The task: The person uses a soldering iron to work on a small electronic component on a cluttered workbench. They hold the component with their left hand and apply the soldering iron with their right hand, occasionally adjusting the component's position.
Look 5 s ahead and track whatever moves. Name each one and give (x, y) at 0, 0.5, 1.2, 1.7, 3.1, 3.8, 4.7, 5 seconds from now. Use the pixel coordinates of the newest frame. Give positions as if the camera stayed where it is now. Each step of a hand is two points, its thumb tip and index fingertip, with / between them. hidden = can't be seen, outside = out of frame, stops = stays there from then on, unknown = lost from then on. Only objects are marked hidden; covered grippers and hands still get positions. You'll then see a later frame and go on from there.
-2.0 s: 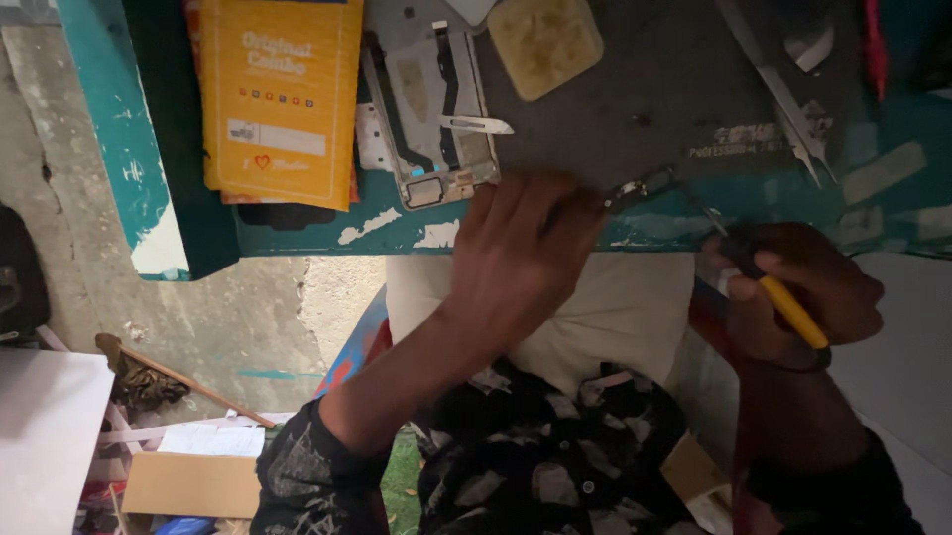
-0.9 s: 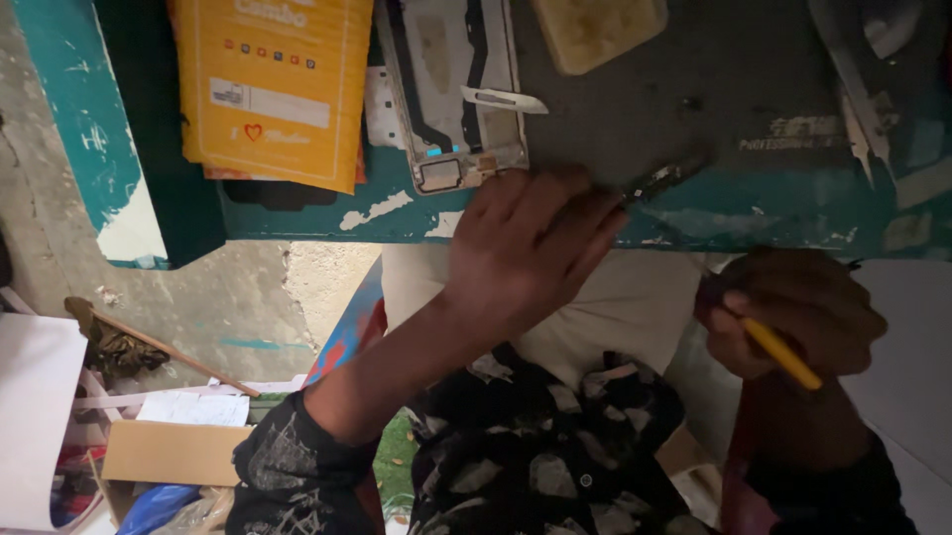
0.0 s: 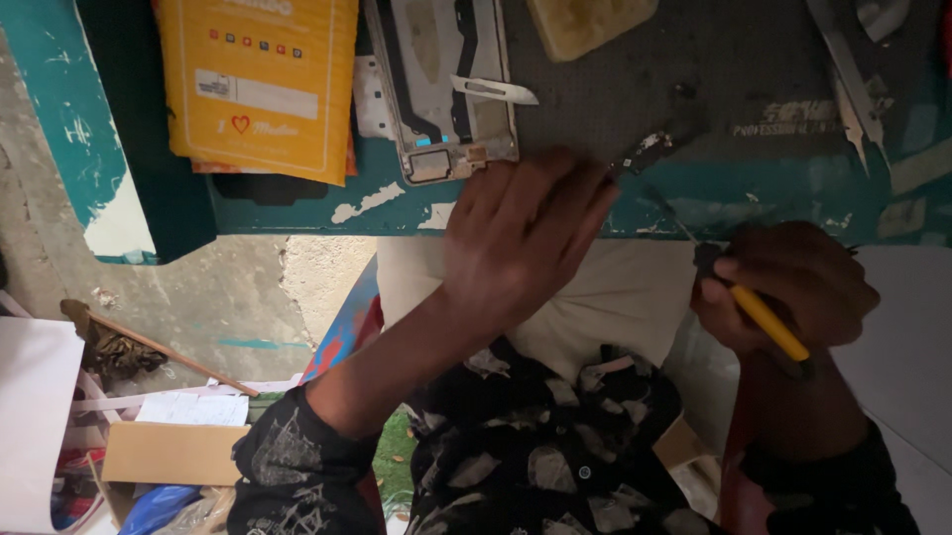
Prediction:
small black circuit board: (649, 147) (655, 146) (656, 149) (653, 158) (657, 155) (659, 154) (667, 152) (671, 154)
left hand: (604, 192)/(590, 167) (614, 203)/(600, 165) (610, 200)/(602, 167) (602, 198)/(596, 175) (607, 199)/(601, 173) (607, 197)/(602, 170) stops

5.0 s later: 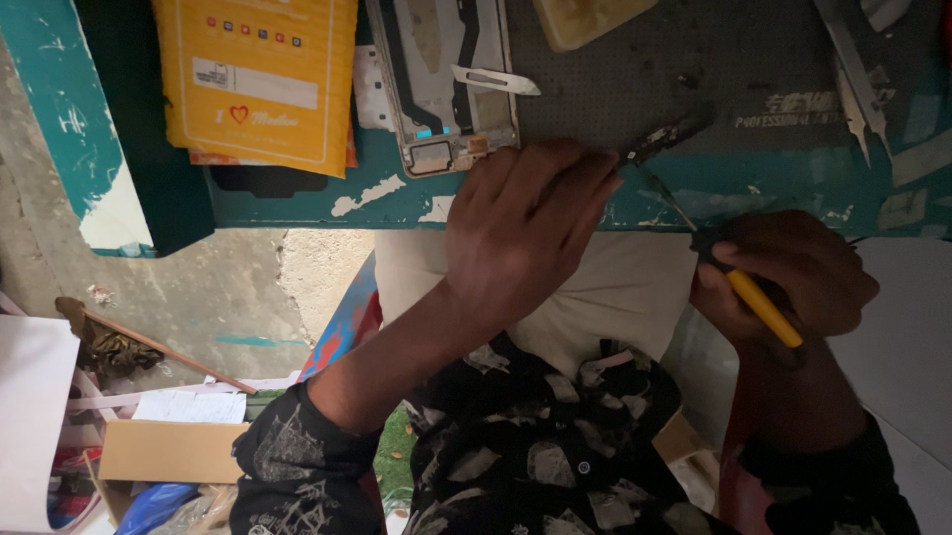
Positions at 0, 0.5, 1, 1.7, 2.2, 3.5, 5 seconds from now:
yellow-handled soldering iron: (733, 275) (730, 272) (730, 270) (733, 255) (736, 249) (739, 238) (726, 221)
small black circuit board: (663, 137) (660, 132) (659, 129) (659, 105) (659, 95) (662, 74) (637, 49)
left hand: (608, 182)/(601, 155) (604, 179)/(601, 151) (605, 178)/(599, 147) (606, 154)/(600, 123) (606, 149)/(600, 118) (610, 130)/(604, 95) (585, 106)/(583, 69)
right hand: (693, 265)/(720, 245) (693, 263)/(721, 241) (698, 264)/(721, 241) (695, 247)/(724, 224) (701, 243)/(730, 220) (702, 228)/(728, 209) (694, 205)/(717, 187)

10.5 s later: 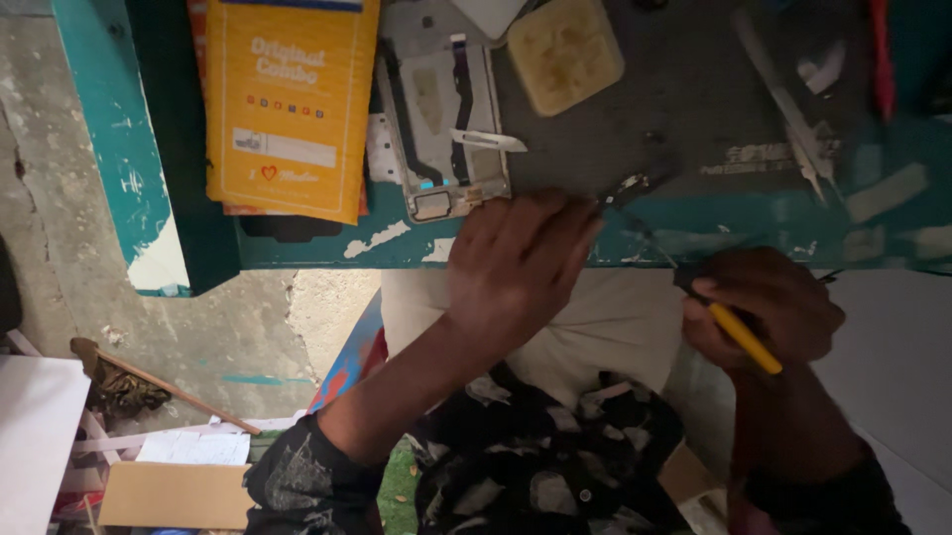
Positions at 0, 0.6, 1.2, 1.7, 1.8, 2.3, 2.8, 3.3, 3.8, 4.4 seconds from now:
yellow-handled soldering iron: (714, 308) (666, 301) (652, 269) (636, 262) (614, 283) (536, 293) (538, 283) (541, 280) (551, 287) (550, 283)
small black circuit board: (632, 184) (588, 163) (584, 129) (579, 100) stops
silver scalpel blade: (489, 141) (489, 141) (489, 141) (489, 141) (489, 141) (489, 141) (489, 141) hidden hidden (672, 135)
left hand: (589, 224)/(585, 199) (528, 216)/(525, 190) (520, 181)/(513, 160) (568, 276)/(571, 233) (580, 313)/(580, 259) (525, 317)/(529, 290) (533, 319)/(536, 293) (529, 320)/(538, 278) (538, 326)/(541, 299) (552, 319)/(553, 277)
right hand: (692, 292)/(706, 275) (637, 302)/(642, 274) (636, 250)/(646, 230) (621, 272)/(617, 246) (607, 298)/(603, 263) (542, 323)/(517, 301) (482, 221)/(442, 172) (398, 82)/(378, 49) (382, 116)/(352, 79) (683, 176)/(693, 155)

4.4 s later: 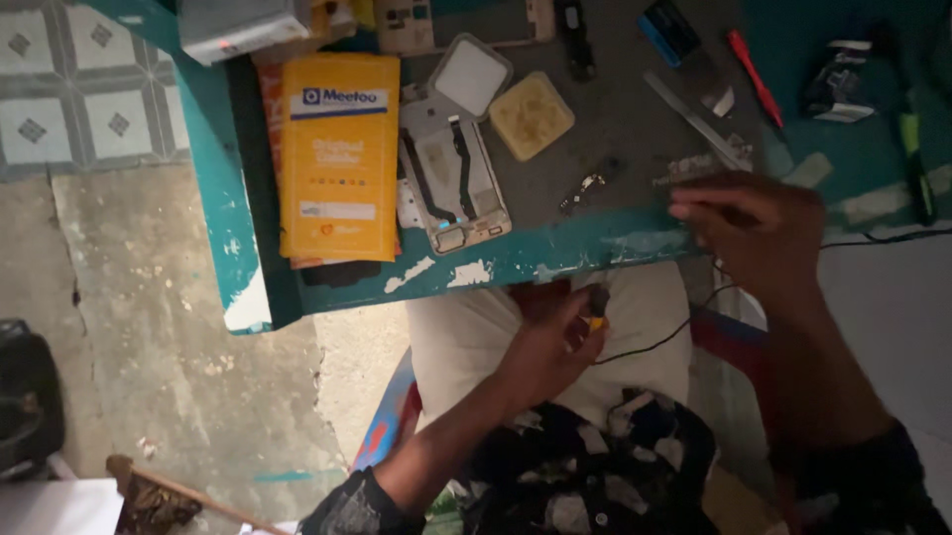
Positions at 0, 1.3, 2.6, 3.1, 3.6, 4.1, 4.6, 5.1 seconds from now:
yellow-handled soldering iron: (597, 308) (604, 315) (575, 256) (590, 252) (590, 250) (589, 248) (591, 251) (595, 258)
silver scalpel blade: (666, 181) (634, 240) hidden hidden hidden hidden hidden hidden
left hand: (605, 336)/(598, 303) (594, 323)/(611, 312) (601, 254)/(592, 243) (611, 230)/(629, 225) (610, 242)/(617, 232) (607, 245)/(611, 241) (605, 246)/(617, 238) (602, 259)/(611, 258)
right hand: (682, 205)/(685, 190) (655, 235)/(660, 223) (639, 192)/(637, 177) (643, 188)/(637, 171) (644, 190)/(633, 170) (641, 192)/(635, 176) (644, 192)/(634, 177) (652, 199)/(642, 184)

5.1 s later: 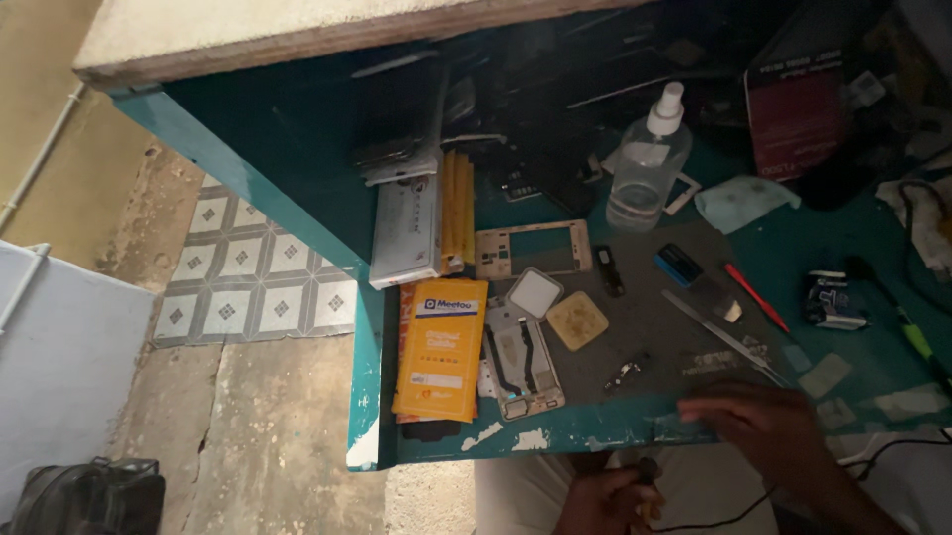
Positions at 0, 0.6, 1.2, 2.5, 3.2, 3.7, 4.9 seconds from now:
yellow-handled soldering iron: (647, 479) (662, 512) (674, 523) outside outside outside outside
silver scalpel blade: hidden hidden (695, 450) (709, 475) (713, 473) (716, 486) (724, 468)
left hand: (655, 482)/(667, 481) (655, 533)/(669, 512) (668, 534)/(681, 530) outside outside outside outside
right hand: (702, 415)/(688, 398) (718, 451)/(713, 437) (720, 455)/(722, 439) (735, 481)/(738, 464) (743, 489)/(743, 473) (742, 492)/(744, 473) (750, 480)/(748, 463)

